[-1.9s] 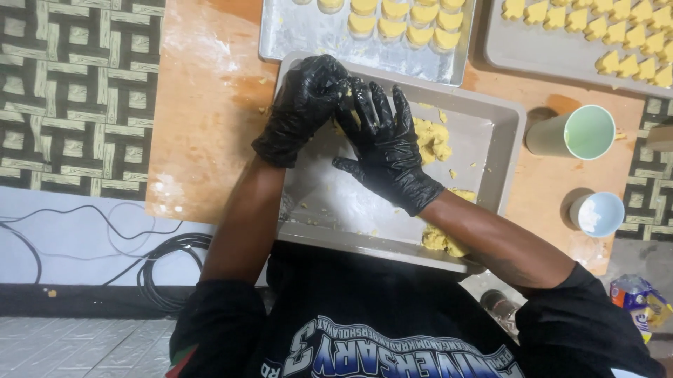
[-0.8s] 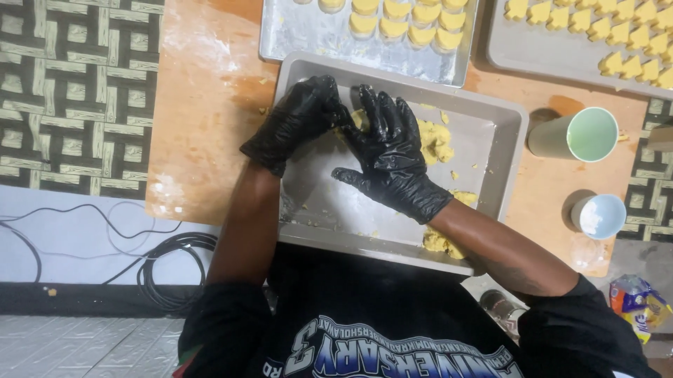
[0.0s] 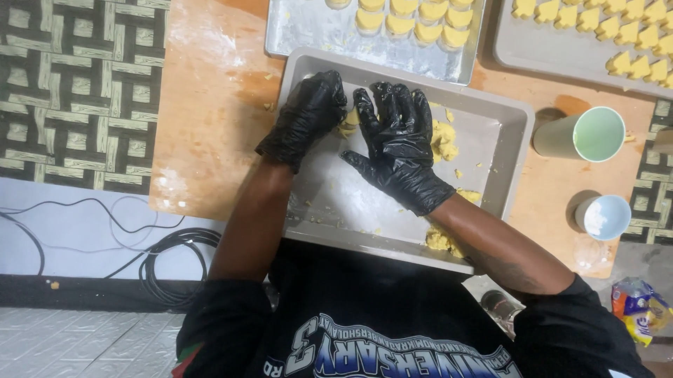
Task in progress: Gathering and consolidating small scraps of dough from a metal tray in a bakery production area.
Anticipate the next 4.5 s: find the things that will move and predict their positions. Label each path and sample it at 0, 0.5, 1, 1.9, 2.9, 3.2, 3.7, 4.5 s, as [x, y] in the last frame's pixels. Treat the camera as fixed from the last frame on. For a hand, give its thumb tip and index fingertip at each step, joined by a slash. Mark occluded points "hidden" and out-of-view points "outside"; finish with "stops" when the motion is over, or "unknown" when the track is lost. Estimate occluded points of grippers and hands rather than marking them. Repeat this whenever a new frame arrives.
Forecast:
metal crescent cookie cutter: [350, 119] [350, 119] [350, 119] [350, 119] [354, 115] [356, 113] [356, 112] [362, 111]
left hand: [341, 107]/[338, 96] [330, 109]/[331, 82] [343, 104]/[342, 84] [337, 86]/[343, 71] [356, 132]/[362, 106] [350, 129]/[358, 103] [338, 111]/[340, 100] [364, 122]/[354, 105]
right hand: [340, 156]/[356, 95] [343, 148]/[360, 91] [331, 160]/[340, 103] [342, 145]/[350, 100] [367, 125]/[360, 112] [373, 135]/[365, 120] [374, 138]/[369, 118] [379, 142]/[380, 111]

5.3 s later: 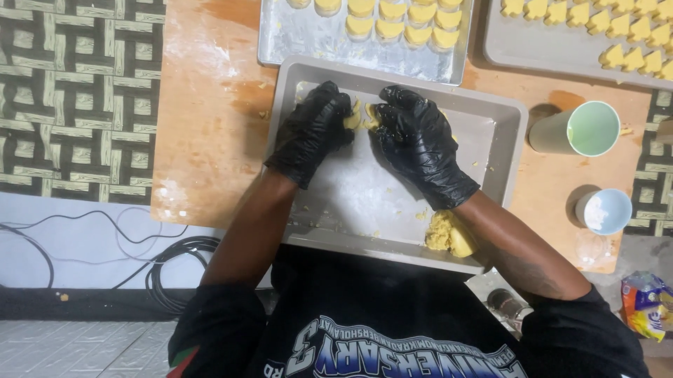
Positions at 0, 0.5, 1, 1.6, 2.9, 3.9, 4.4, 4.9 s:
metal crescent cookie cutter: [352, 119] [358, 107] [363, 99] [374, 126] [379, 121] hidden hidden hidden
crescent-shaped yellow dough piece: [352, 120] [360, 110] [365, 103] [376, 129] [390, 111] stops
left hand: [350, 139]/[348, 112] [363, 118]/[353, 98] [365, 113]/[364, 94] [367, 121]/[377, 109] [385, 118]/[378, 98] [389, 128]/[374, 93] [389, 126]/[377, 96] [382, 127]/[374, 104]
right hand: [384, 132]/[378, 109] [384, 128]/[380, 104] [381, 102]/[383, 77] [389, 100]/[385, 101] [388, 106]/[388, 105] [375, 123]/[382, 122] [372, 116]/[377, 114] [371, 106]/[373, 110]

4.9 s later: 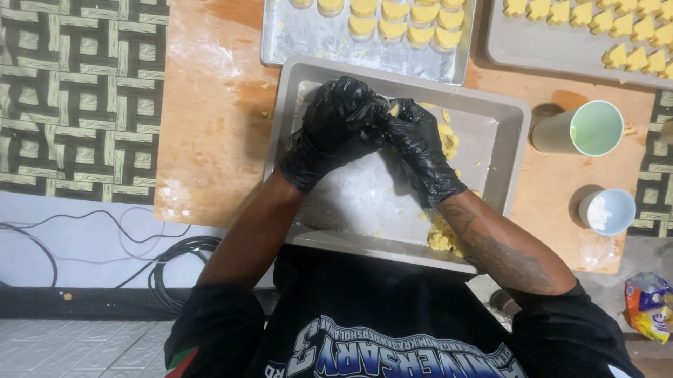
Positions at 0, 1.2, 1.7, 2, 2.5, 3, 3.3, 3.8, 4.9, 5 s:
metal crescent cookie cutter: hidden [375, 108] [375, 105] [372, 103] [373, 103] [373, 107] [363, 106] hidden [315, 122] [315, 122]
crescent-shaped yellow dough piece: [393, 110] [381, 106] [379, 103] [380, 100] [381, 101] [385, 102] [393, 102] [385, 95] [333, 21] [334, 27]
small metal dough pusher: hidden [353, 122] [352, 119] [346, 114] [348, 114] [351, 117] [342, 114] hidden [306, 139] [306, 139]
left hand: [384, 127]/[376, 103] [384, 107]/[374, 86] [386, 116]/[371, 92] [374, 113]/[360, 93] [380, 109]/[372, 88] [384, 111]/[383, 91] [361, 107]/[348, 90] [392, 103]/[385, 74] [335, 31]/[327, 12] [336, 32]/[326, 12]
right hand: [374, 106]/[375, 109] [384, 92]/[378, 92] [375, 93]/[380, 90] [375, 100]/[371, 95] [380, 109]/[380, 104] [374, 98]/[376, 92] [402, 112]/[390, 100] [389, 118]/[390, 94] [374, 153]/[365, 145] [376, 153]/[369, 139]

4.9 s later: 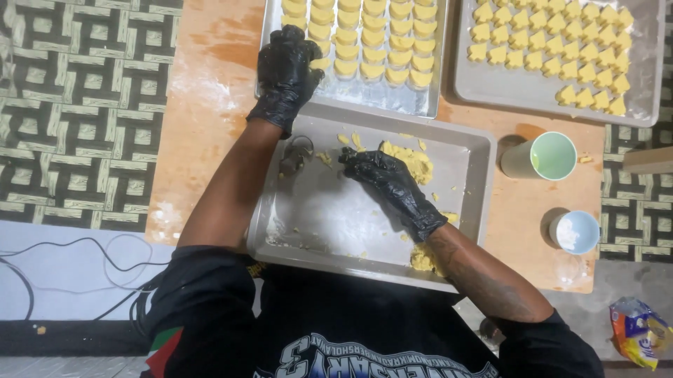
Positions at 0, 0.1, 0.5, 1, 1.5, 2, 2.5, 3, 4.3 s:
metal crescent cookie cutter: [301, 148] [301, 148] [301, 148] hidden hidden hidden hidden hidden [330, 124]
left hand: [321, 72]/[314, 57] [322, 73]/[313, 57] [338, 89]/[317, 85] [354, 103]/[323, 77] [358, 94]/[325, 72] [320, 91]/[313, 85] [339, 153]/[340, 138] [321, 136]/[320, 112] [340, 135]/[332, 112]
right hand: [355, 176]/[346, 168] [357, 177]/[350, 164] [356, 178]/[346, 170] [355, 162]/[349, 156] [356, 161]/[347, 154] [396, 154]/[389, 140] [413, 176]/[422, 162] [436, 167]/[435, 148] [346, 174]/[341, 158]

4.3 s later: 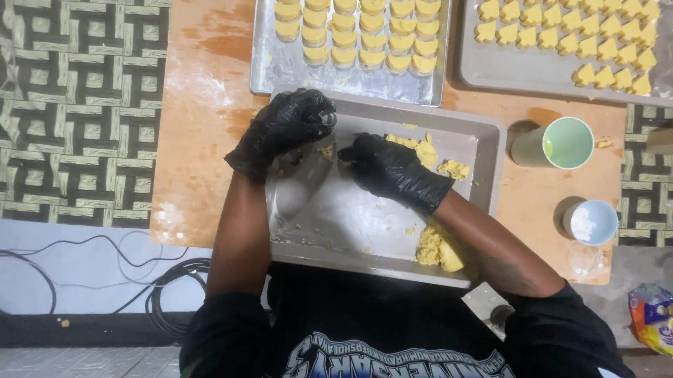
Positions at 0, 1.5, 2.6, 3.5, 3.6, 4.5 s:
metal crescent cookie cutter: [327, 120] [345, 177] [349, 146] [353, 147] [353, 147] [346, 148]
clump of yellow dough scraps: [419, 150] [399, 156] hidden [399, 162] [399, 162] [421, 151]
small lump of yellow dough: hidden [393, 147] [357, 146] [358, 146] [358, 146] hidden
left hand: [339, 130]/[330, 106] [346, 175]/[347, 144] [344, 146]/[345, 130] [337, 136]/[337, 116] [336, 136]/[337, 117] [342, 137]/[342, 127]
right hand: [347, 170]/[341, 154] [379, 153]/[374, 130] [360, 154]/[354, 146] [393, 141]/[385, 130] [398, 141]/[388, 129] [356, 142]/[354, 145]

